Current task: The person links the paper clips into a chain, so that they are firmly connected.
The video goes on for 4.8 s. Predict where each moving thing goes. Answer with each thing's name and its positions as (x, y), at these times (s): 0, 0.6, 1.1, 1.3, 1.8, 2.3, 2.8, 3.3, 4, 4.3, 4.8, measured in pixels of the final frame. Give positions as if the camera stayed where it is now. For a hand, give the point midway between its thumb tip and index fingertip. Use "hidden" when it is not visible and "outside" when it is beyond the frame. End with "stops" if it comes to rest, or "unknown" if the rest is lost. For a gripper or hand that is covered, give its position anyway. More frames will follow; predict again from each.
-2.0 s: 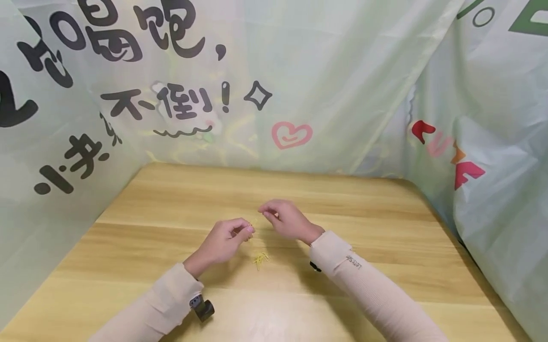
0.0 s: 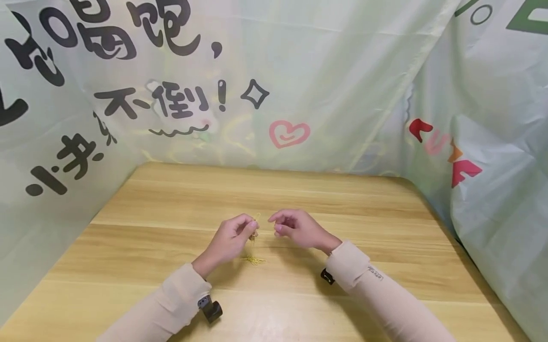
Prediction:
yellow paper clip chain: (253, 247) (256, 247) (256, 247) (255, 247) (258, 249) (257, 254) (258, 253) (260, 250) (282, 214) (287, 211) (290, 215)
single yellow paper clip: (276, 232) (282, 222) (276, 223) (275, 220) (271, 220) (270, 223) (268, 223) (277, 220) hidden hidden hidden
left hand: (261, 228) (264, 228) (264, 229) (265, 229) (269, 235) (271, 236) (270, 235) (272, 238) (276, 255) (270, 256) (253, 244)
right hand: (277, 227) (280, 227) (279, 227) (278, 224) (278, 217) (277, 223) (277, 224) (283, 214) (309, 174) (320, 167) (337, 178)

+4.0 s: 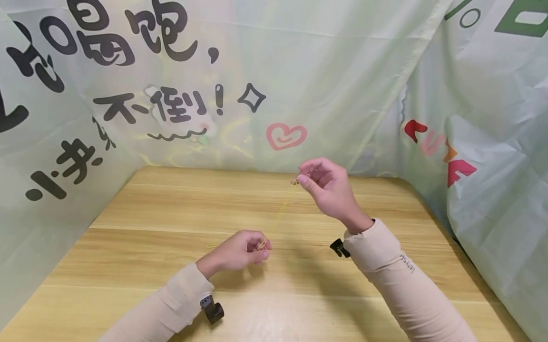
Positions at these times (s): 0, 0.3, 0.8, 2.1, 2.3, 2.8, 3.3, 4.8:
yellow paper clip chain: (279, 215) (284, 212) (287, 216) (284, 252) (281, 249) (275, 241) (272, 237) (274, 224)
left hand: (274, 256) (268, 257) (251, 245) (267, 232) (272, 233) (272, 234) (269, 230) (262, 230)
right hand: (304, 175) (315, 168) (332, 179) (295, 214) (288, 222) (277, 227) (277, 232) (296, 225)

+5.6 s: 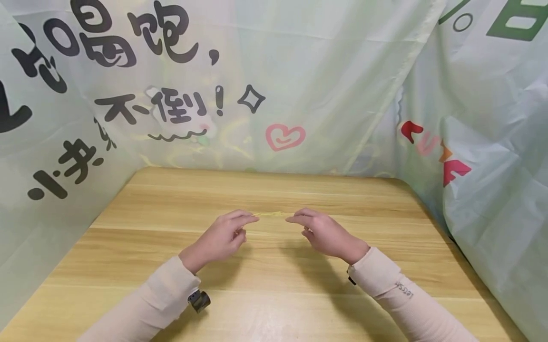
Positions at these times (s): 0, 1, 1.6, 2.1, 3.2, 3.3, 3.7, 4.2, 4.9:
yellow paper clip chain: (272, 215) (280, 230) (270, 237) (266, 237) (270, 237) (270, 237) (270, 238) (271, 239) (278, 234)
left hand: (257, 226) (284, 240) (282, 234) (278, 232) (279, 236) (279, 236) (278, 240) (280, 240) (272, 233)
right hand: (300, 227) (285, 218) (280, 237) (275, 238) (278, 236) (277, 235) (282, 233) (281, 234) (288, 230)

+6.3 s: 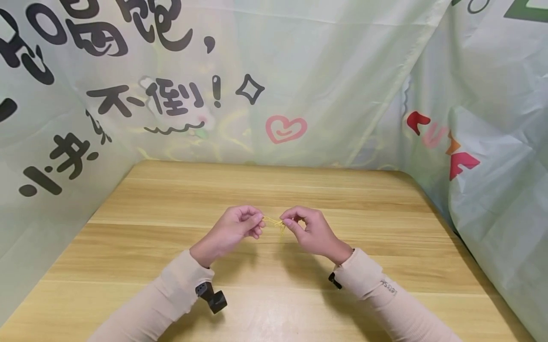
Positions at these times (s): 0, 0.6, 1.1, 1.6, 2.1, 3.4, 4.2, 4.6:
yellow paper clip chain: (276, 224) (273, 227) (269, 231) (274, 233) (275, 235) (279, 233) (279, 227) (279, 226)
left hand: (268, 220) (266, 215) (270, 216) (275, 223) (276, 223) (278, 226) stops
right hand: (286, 222) (282, 221) (280, 233) (284, 227) (285, 225) (288, 218) (279, 224) (279, 228)

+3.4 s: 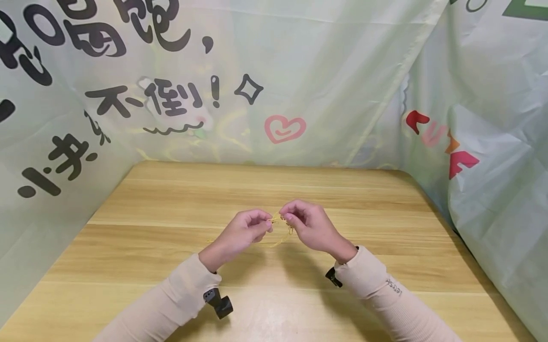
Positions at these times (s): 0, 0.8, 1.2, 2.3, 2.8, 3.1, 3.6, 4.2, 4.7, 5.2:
yellow paper clip chain: (278, 233) (278, 227) (278, 225) (276, 221) (274, 226) (276, 227) (279, 224) (276, 234) (276, 235) (279, 226)
right hand: (287, 217) (278, 223) (278, 228) (284, 222) (281, 221) (284, 222) (290, 215) (287, 221) stops

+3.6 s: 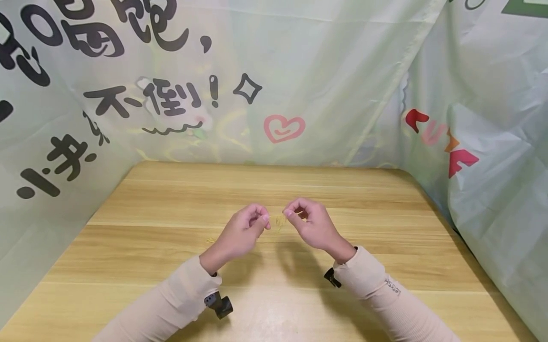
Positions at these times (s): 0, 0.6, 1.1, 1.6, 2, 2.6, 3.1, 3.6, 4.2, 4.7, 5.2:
yellow paper clip chain: (278, 223) (275, 234) (275, 235) (278, 225) (274, 225) (276, 227) (278, 227) (281, 237) (281, 226) (278, 222) (279, 216)
left hand: (272, 220) (275, 224) (277, 223) (277, 224) (274, 223) (272, 225) (273, 223) (271, 223) (277, 230) (272, 226) (269, 227)

